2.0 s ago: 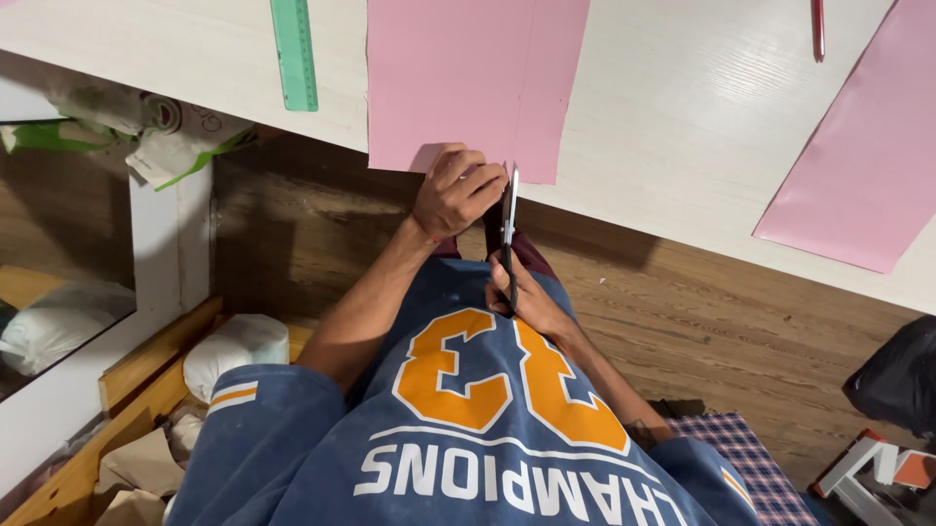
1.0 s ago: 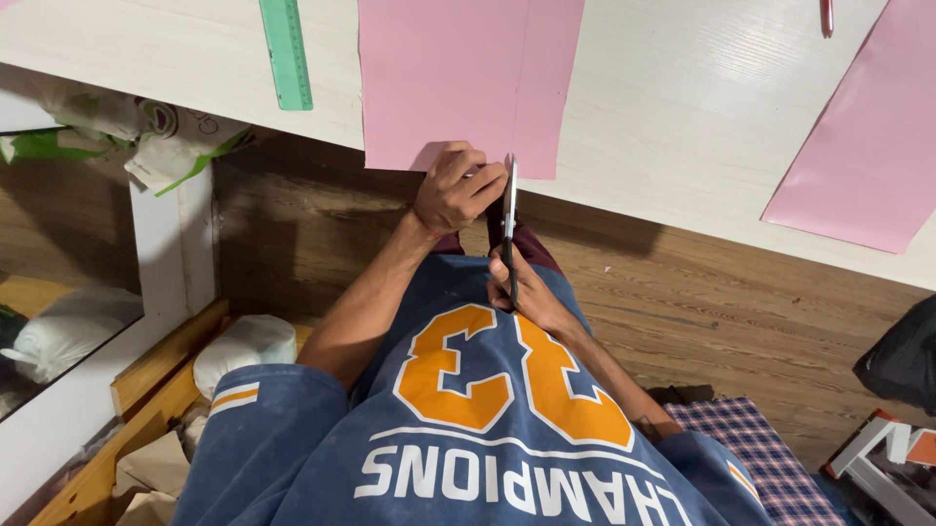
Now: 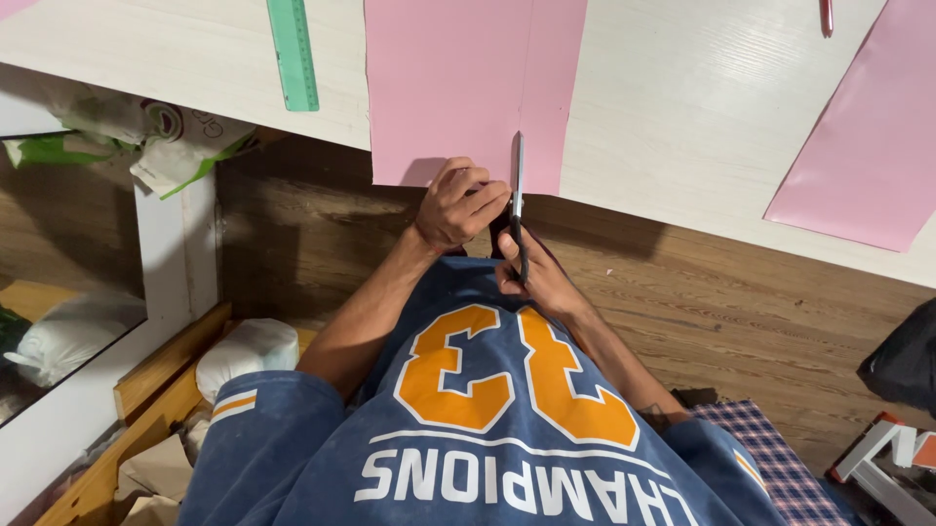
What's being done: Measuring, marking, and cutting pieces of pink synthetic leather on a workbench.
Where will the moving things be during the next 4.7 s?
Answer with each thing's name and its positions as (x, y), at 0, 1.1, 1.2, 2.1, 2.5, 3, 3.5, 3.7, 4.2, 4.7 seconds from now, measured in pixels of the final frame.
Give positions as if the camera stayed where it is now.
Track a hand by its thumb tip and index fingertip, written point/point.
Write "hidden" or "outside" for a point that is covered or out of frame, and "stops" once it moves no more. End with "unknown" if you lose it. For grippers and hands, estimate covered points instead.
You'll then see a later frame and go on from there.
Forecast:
black-handled scissors: (518, 212) (522, 198) (521, 198) (526, 171) (530, 144) (540, 115) (544, 72) (545, 51) (547, 10) outside
narrower pink leather panel: (468, 79) (470, 62) (470, 59) (477, 59) (479, 60) (484, 58) (485, 56) (482, 55) stops
left hand: (508, 193)/(503, 192) (513, 213)/(498, 200) (510, 214)/(502, 194) (515, 226)/(517, 198) (517, 226)/(513, 207) (514, 226)/(508, 213) (513, 224)/(514, 209) (511, 224)/(518, 203) (510, 223)/(519, 203) (511, 230)/(521, 205)
right hand: (505, 235)/(499, 249) (511, 214)/(495, 222) (510, 215)/(493, 222) (510, 191)/(497, 194) (518, 168)/(503, 175) (524, 137)/(512, 149) (529, 93)/(518, 118) (529, 71)/(520, 102) (530, 31)/(527, 70) outside/(538, 37)

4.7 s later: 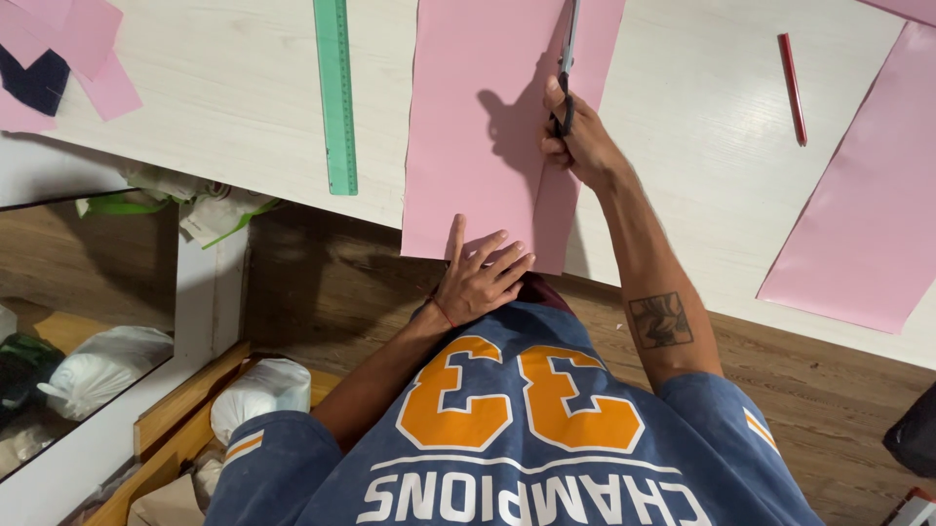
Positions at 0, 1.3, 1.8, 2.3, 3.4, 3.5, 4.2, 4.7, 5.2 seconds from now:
black-handled scissors: (566, 66) (670, 170) stops
narrower pink leather panel: (494, 120) (484, 125) (452, 114) stops
long pink leather strip: hidden (572, 136) (547, 180) (163, 83) (189, 120) (189, 120) (182, 127) (158, 57) (142, 49)
bunch of pink leather scraps: (61, 47) (61, 47) (61, 47) (61, 47) (104, 16) (114, 9) (97, 31) outside outside
left hand: (522, 283)/(532, 260) (480, 253)/(464, 225) (517, 221)/(523, 185) (119, 16)/outside (102, 19)/(67, 11) (117, 16)/outside (71, 10)/outside outside outside
right hand: (558, 79)/(552, 117) (582, 227)/(624, 170) (543, 270)/(525, 254) (479, 309)/(475, 280) (468, 309)/(472, 279) (468, 309)/(472, 278) (460, 327)/(464, 294) (473, 317)/(473, 286) (476, 308)/(475, 278)

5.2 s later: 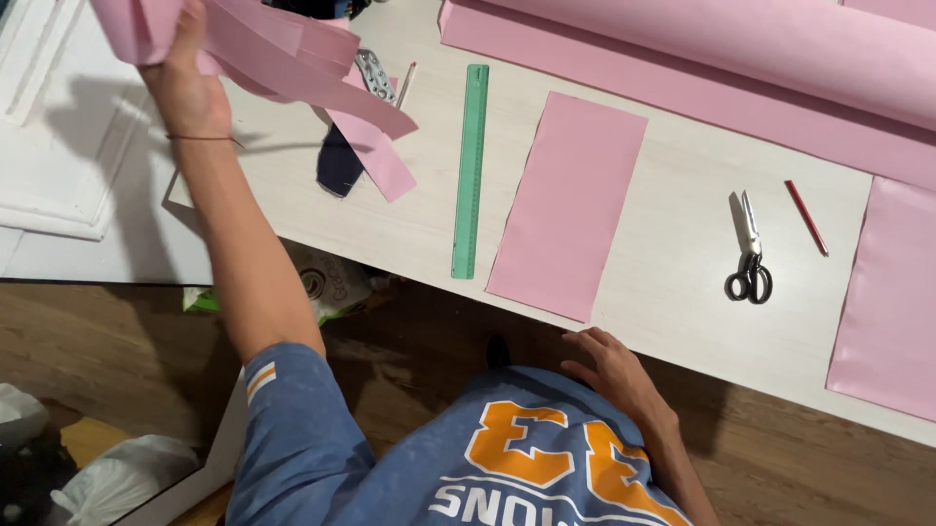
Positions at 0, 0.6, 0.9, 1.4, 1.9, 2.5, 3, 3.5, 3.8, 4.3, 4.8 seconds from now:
narrower pink leather panel: (567, 206) (567, 206) (567, 206) (567, 206) (549, 213) (725, 250) (849, 293) (855, 288) (869, 294) (872, 294) (862, 321)
bunch of pink leather scraps: (241, 41) (307, 87) (308, 66) (308, 66) (308, 66) (308, 66) hidden hidden hidden hidden hidden
wider pink leather panel: (891, 295) (891, 295) (891, 295) (891, 295) (891, 295) (891, 295) (891, 295) (891, 295) (891, 295) (922, 306) (907, 331)
left hand: (193, 15)/outside (282, 58)/(282, 20) (286, 78)/(292, 28) (506, 254)/(506, 242) (521, 323)/(529, 320) (662, 372)/(672, 371) (779, 396)/(771, 389) (756, 387)/(762, 364) (765, 392)/(780, 357) (764, 386)/(772, 360) (747, 258)/(766, 248)
right hand: (568, 368)/(564, 341) (566, 370)/(563, 343) (566, 366)/(565, 341) (552, 342)/(558, 308) (580, 295)/(608, 275) (719, 303)/(728, 268) (842, 342)/(877, 310) (825, 348)/(862, 327) (843, 347)/(892, 337) (824, 347)/(862, 339) (866, 389)/(918, 380)

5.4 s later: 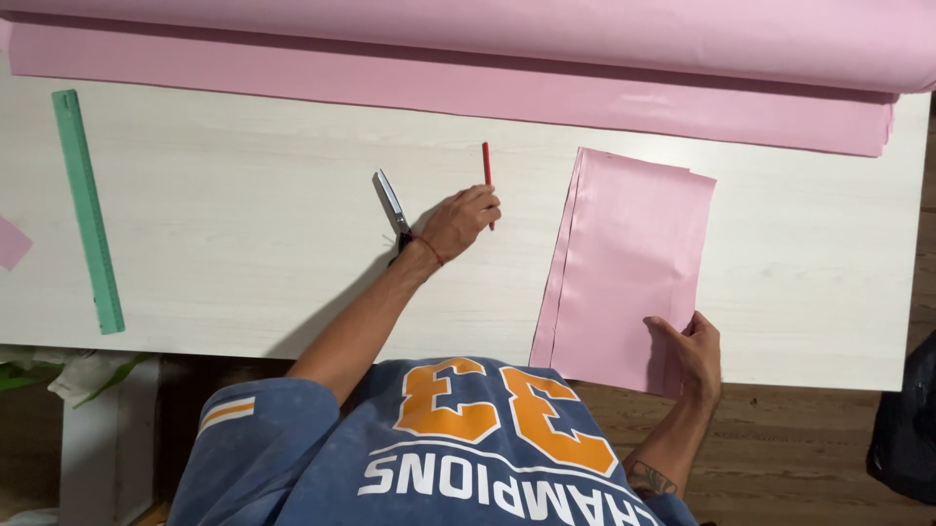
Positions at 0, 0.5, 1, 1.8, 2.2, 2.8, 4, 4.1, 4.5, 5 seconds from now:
narrower pink leather panel: (617, 269) (616, 258) (606, 252) stops
wider pink leather panel: (635, 273) (632, 264) (621, 261) stops
red pencil: (488, 186) (489, 217) stops
left hand: (491, 213)/(494, 216) (509, 286)/(517, 278) (536, 294)/(538, 252) (525, 284)/(532, 252) stops
right hand: (648, 322)/(667, 320) (654, 310)/(667, 312) (626, 312)/(655, 302) (621, 311)/(651, 303) (624, 310)/(651, 303) (619, 309)/(648, 306) stops

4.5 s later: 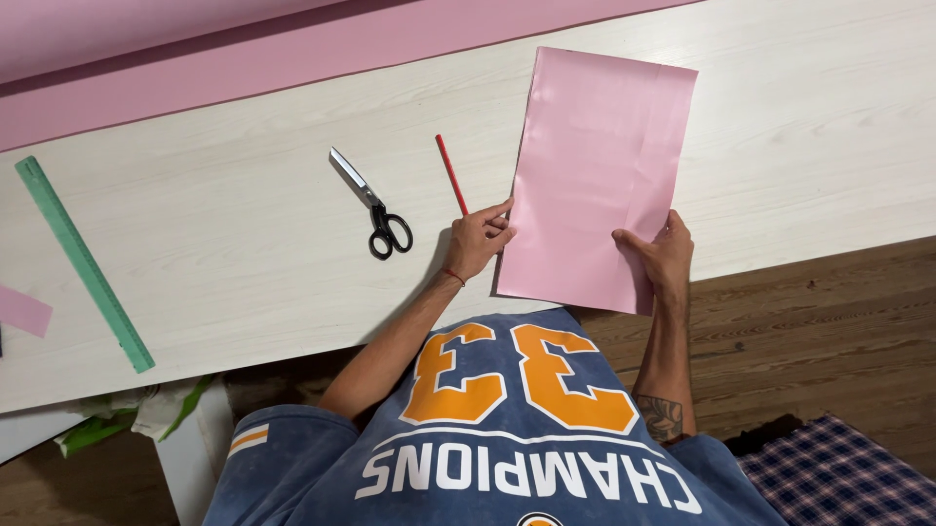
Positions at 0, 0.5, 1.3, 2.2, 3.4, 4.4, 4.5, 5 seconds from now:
left hand: (511, 232)/(510, 201) (511, 236)/(506, 197) (498, 261)/(496, 222) (498, 261)/(500, 229) (514, 289)/(505, 287) (506, 274)/(500, 288) (507, 273)/(500, 289) (513, 282)/(507, 290)

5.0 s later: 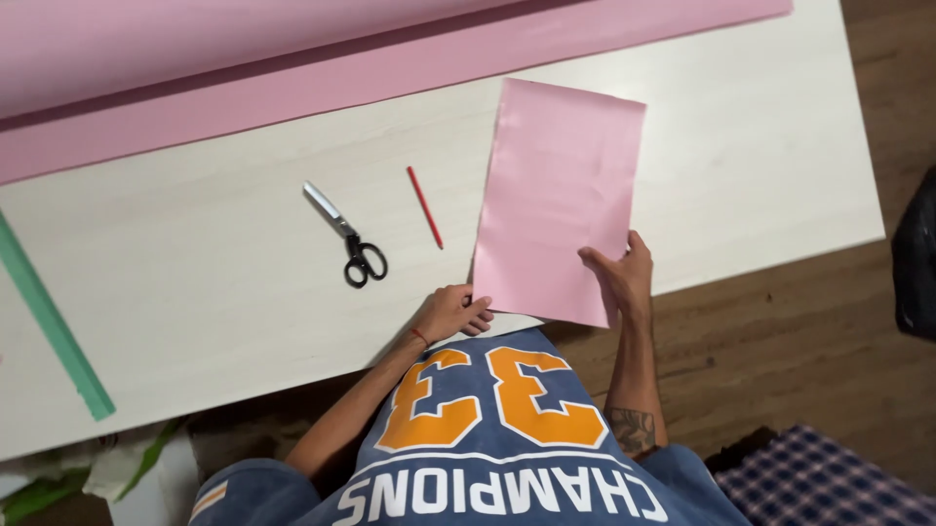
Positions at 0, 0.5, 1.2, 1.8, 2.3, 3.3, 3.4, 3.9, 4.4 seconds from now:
narrower pink leather panel: (547, 200) (553, 210) (556, 207) (542, 221) (532, 213) (538, 221) (549, 220) (568, 220) (568, 223)
wider pink leather panel: (562, 203) (567, 213) (570, 210) (556, 225) (545, 220) (551, 226) (562, 225) (585, 228) (586, 229)
left hand: (490, 304)/(486, 313) (488, 294)/(491, 298) (496, 289)/(494, 290) (502, 266)/(494, 246) (480, 247)/(476, 235) (497, 255)/(480, 239) (511, 254)/(494, 238) (518, 252)/(513, 232) (514, 243)/(513, 241)
right hand: (574, 257)/(604, 243) (579, 263)/(607, 252) (579, 271)/(614, 248) (568, 276)/(598, 251) (564, 273)/(585, 255) (564, 272)/(593, 251) (562, 271)/(599, 250) (591, 278)/(618, 269) (631, 308)/(631, 291)

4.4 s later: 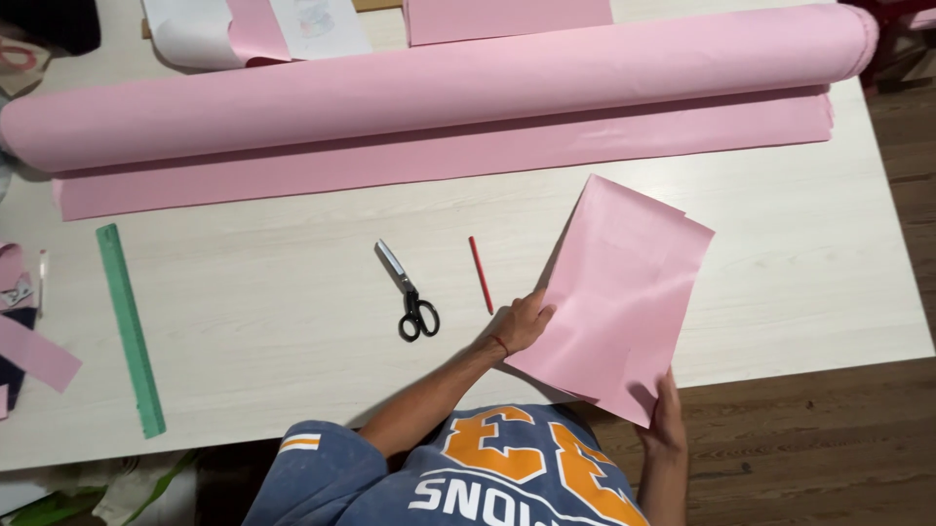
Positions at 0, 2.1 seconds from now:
left hand: (549, 306)/(547, 305) (452, 24)/outside

